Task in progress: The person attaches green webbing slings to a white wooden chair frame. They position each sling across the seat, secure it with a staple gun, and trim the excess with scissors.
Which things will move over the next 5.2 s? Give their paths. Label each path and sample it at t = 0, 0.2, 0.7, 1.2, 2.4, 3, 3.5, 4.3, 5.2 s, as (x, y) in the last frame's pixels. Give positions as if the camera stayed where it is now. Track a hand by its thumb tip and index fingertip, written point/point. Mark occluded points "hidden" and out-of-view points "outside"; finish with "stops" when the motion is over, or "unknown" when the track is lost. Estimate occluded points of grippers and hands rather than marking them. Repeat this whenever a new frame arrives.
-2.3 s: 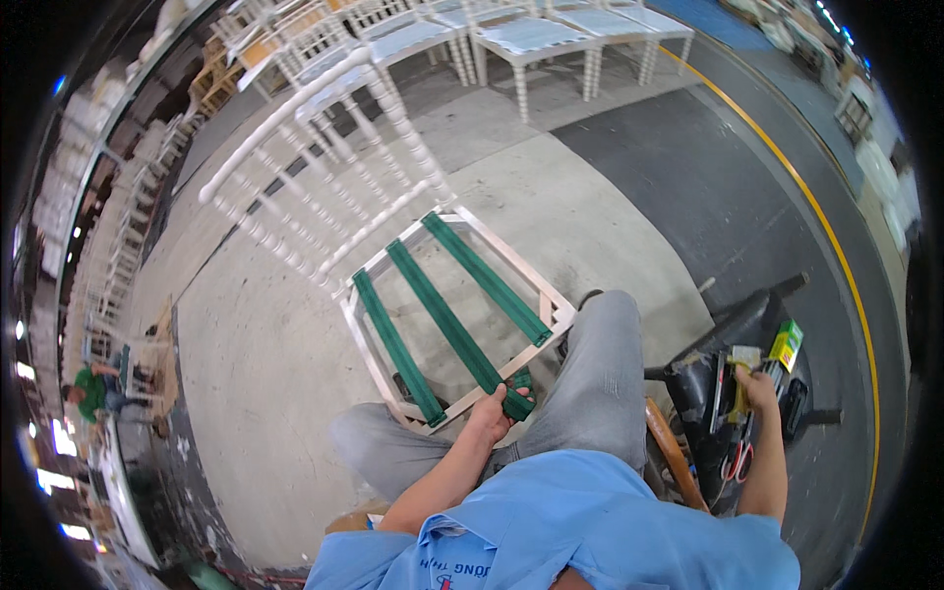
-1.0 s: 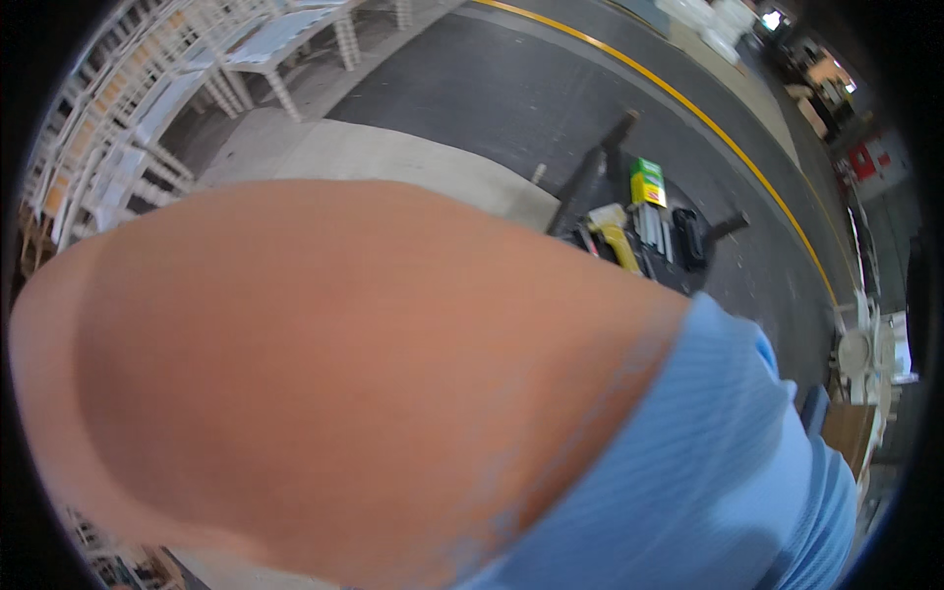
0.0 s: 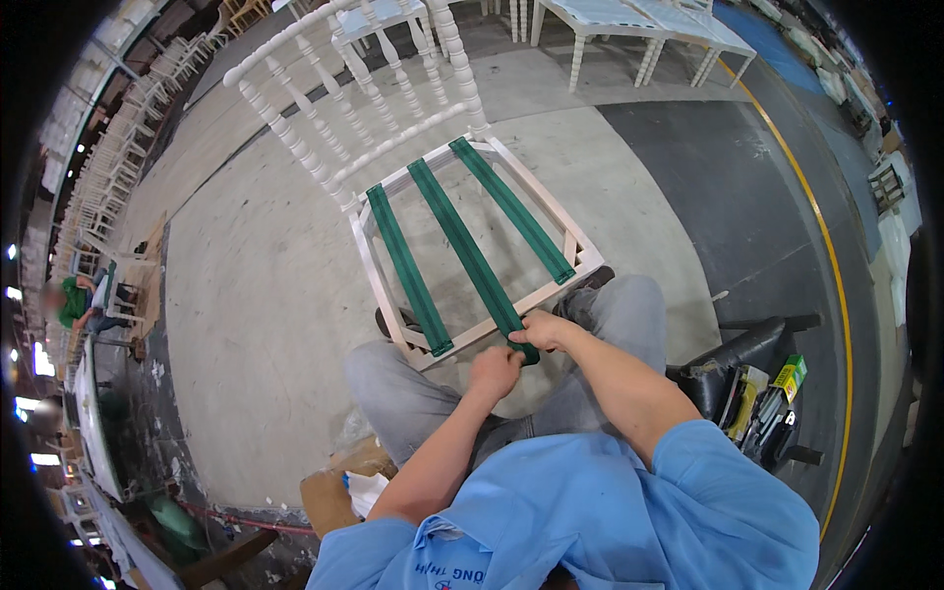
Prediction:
green webbing strap: (469, 254) (467, 249) (457, 232) (456, 232) (461, 236) (459, 243) (455, 248) (450, 214) (471, 228)
left hand: (520, 348)/(511, 360) (504, 319)/(484, 309) (522, 332)/(489, 334) (520, 329)/(492, 334) (522, 336)/(496, 330) (514, 350)/(496, 343) (502, 347)/(498, 335) (503, 343)/(510, 343) (498, 303)/(501, 305)
right hand: (508, 339)/(517, 343) (513, 346)/(527, 347) (525, 348)/(531, 341) (530, 335)/(543, 340) (513, 340)/(517, 347) (523, 332)/(518, 333) (509, 333)/(508, 338) (456, 266)/(445, 273) (693, 332)/(694, 330)

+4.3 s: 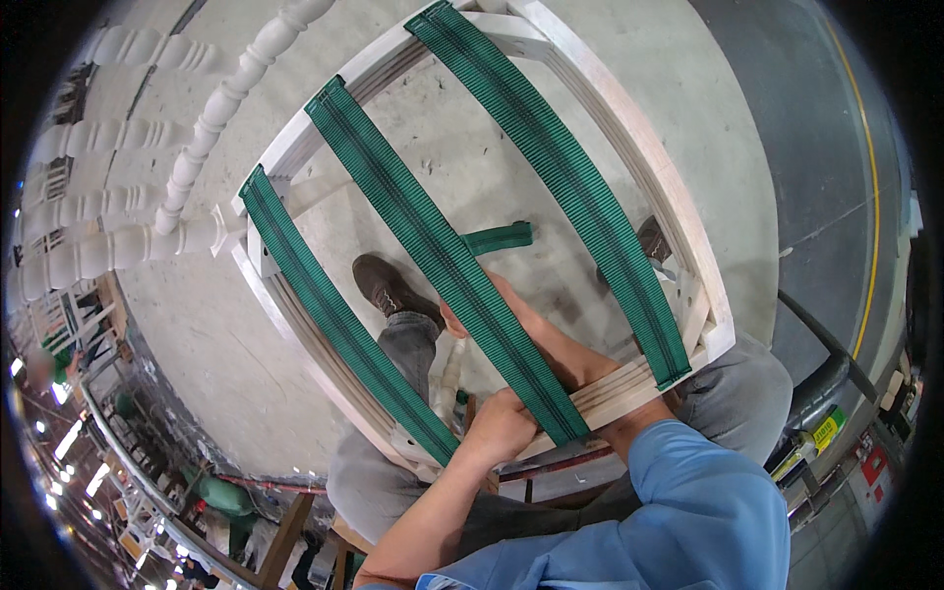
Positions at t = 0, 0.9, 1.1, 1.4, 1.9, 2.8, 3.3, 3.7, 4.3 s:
yellow pneumatic staple gun: (789, 457) (789, 457) (782, 444) (795, 449) (703, 493) (638, 454) (666, 483) (740, 498) (702, 496)
green webbing strap: (440, 254) (513, 355) (511, 358) (489, 368) (456, 344) (433, 344) (459, 304) (472, 401) (476, 402)
left hand: (545, 406)/(554, 395) (540, 354)/(542, 344) (546, 349)/(543, 335) (554, 355)/(556, 354) (554, 347)/(565, 343) (562, 349)/(573, 344) (563, 331)/(571, 314) (577, 412)/(574, 382) (583, 421)/(577, 418)
right hand: (457, 266)/(440, 284) (782, 445)/(783, 430) (780, 451)/(786, 449) (785, 450)/(799, 433) (671, 502)/(684, 456) (591, 454)/(610, 419) (624, 476)/(641, 442) (716, 488)/(720, 457) (661, 494)/(668, 467)

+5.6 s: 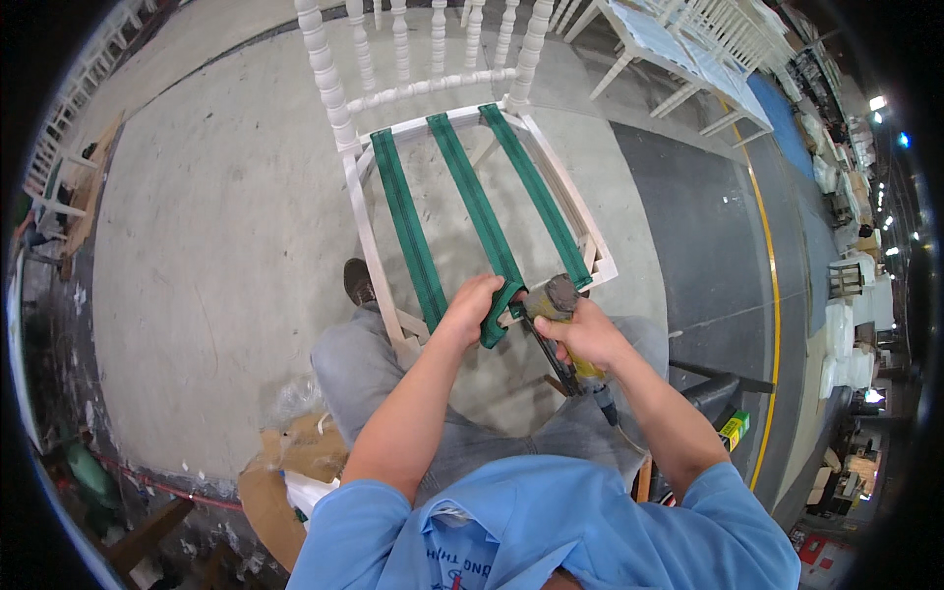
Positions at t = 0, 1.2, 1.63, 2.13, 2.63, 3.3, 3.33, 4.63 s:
yellow pneumatic staple gun: (565, 324) (707, 443) stops
red-handled scissors: hidden (669, 498) (675, 515) (618, 373) (548, 336) (677, 348) (686, 359) hidden
green webbing strap: (476, 202) (479, 217) (480, 241) (484, 240) (482, 234) (489, 244) stops
green webbing strap: hidden hidden hidden (479, 351) (481, 353) (476, 356) (476, 357) (483, 372)
left hand: (500, 276)/(513, 282) (484, 310)/(483, 306) (485, 353)/(479, 345) (479, 330)/(490, 321) (480, 335)/(492, 321) (487, 361)/(487, 348) (485, 361)/(484, 348) (472, 360)/(481, 335)
right hand: (535, 322)/(539, 321) (679, 469)/(676, 476) (671, 513)/(681, 504) (615, 398)/(623, 359) (554, 352)/(547, 324) (655, 353)/(670, 332) (664, 364)/(679, 346) (512, 428)/(503, 408)

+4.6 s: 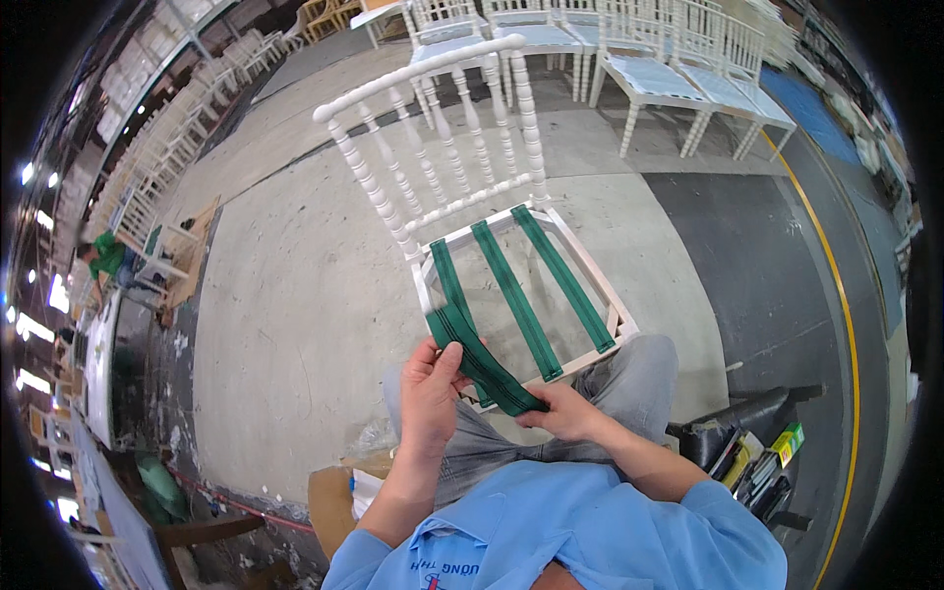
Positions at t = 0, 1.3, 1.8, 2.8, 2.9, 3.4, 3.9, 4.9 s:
yellow pneumatic staple gun: (740, 459) (740, 459) (740, 459) (740, 459) (740, 459) (740, 459) (747, 459) (478, 237)
green webbing strap: (484, 369) (496, 342) (480, 301) (482, 298) (485, 301) (500, 319) (495, 313) (484, 306)
left hand: (460, 347)/(469, 334) (493, 342)/(486, 331) (467, 273)/(463, 265) (480, 265)/(464, 239) unknown
right hand: (519, 423)/(515, 409) (511, 330)/(505, 322) (480, 262)/(481, 260) (472, 231)/(476, 232) (491, 234)/(491, 233) (768, 426)/(771, 431) (750, 453)/(747, 462) (466, 233)/(475, 240)

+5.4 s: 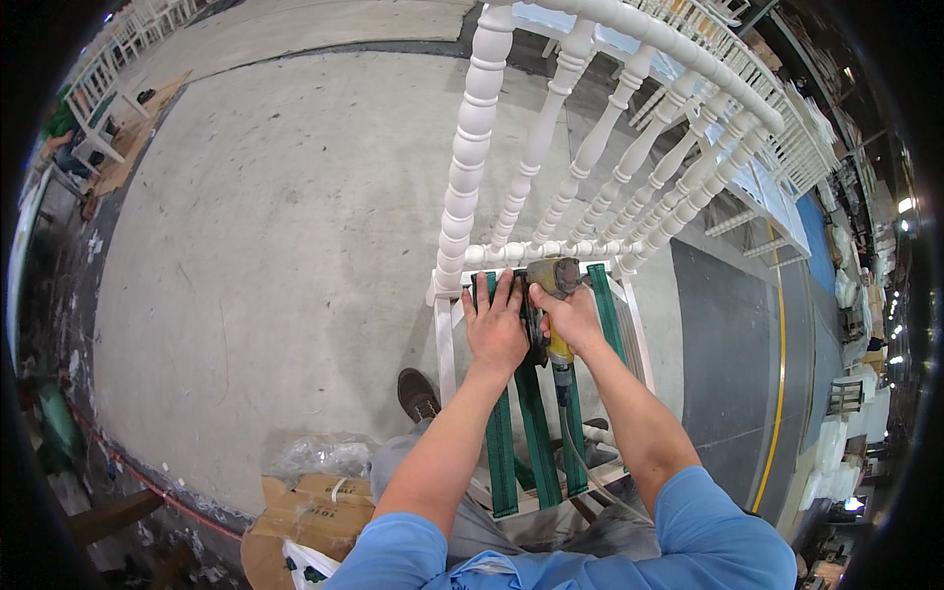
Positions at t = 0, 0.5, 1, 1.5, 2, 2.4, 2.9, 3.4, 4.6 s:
yellow pneumatic staple gun: (555, 307) (549, 307) (547, 310) (555, 308) (602, 324) (779, 492) (716, 546) (691, 552) (691, 552)
green webbing strap: (533, 406) (530, 403) (527, 403) (529, 402) (533, 399) (540, 410) (558, 409) (542, 391) (539, 391)
left hand: (518, 316)/(517, 278) (515, 311)/(508, 284) (516, 308)/(506, 288) (513, 308)/(505, 297) (520, 310)/(502, 295) (507, 283)/(504, 280) (514, 337)/(516, 341) (534, 471)/(540, 475) (532, 474)/(532, 474)
right hand: (529, 284)/(537, 301) (525, 287)/(532, 302) (521, 291)/(528, 306) (529, 290)/(536, 301) (587, 300)/(583, 308) (776, 477)/(774, 473) (720, 529)/(709, 534) (701, 545)/(704, 550) (529, 465)/(523, 471)

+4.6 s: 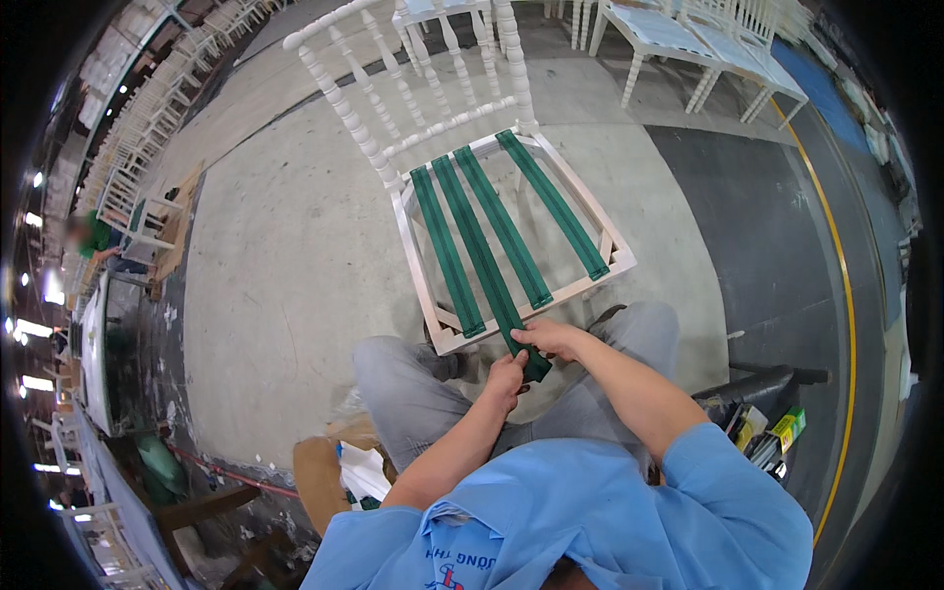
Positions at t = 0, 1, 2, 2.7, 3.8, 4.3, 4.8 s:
yellow pneumatic staple gun: (749, 428) (749, 428) (749, 428) (749, 428) (749, 428) (749, 428) (737, 442)
green webbing strap: (479, 254) (475, 238) (471, 244) (470, 263) (475, 277) (469, 248) (466, 245)
left hand: (523, 347)/(530, 351) (521, 330)/(518, 286) (518, 337)/(514, 293) (502, 344)/(515, 345) (496, 334)/(512, 332) (496, 310)/(504, 309) (478, 315)/(492, 311)
right hand: (511, 333)/(516, 346) (525, 330)/(525, 348) (502, 298)/(486, 306) (508, 301)/(494, 310) (521, 321)/(512, 332) (575, 323)/(574, 324) (729, 446)/(738, 449)

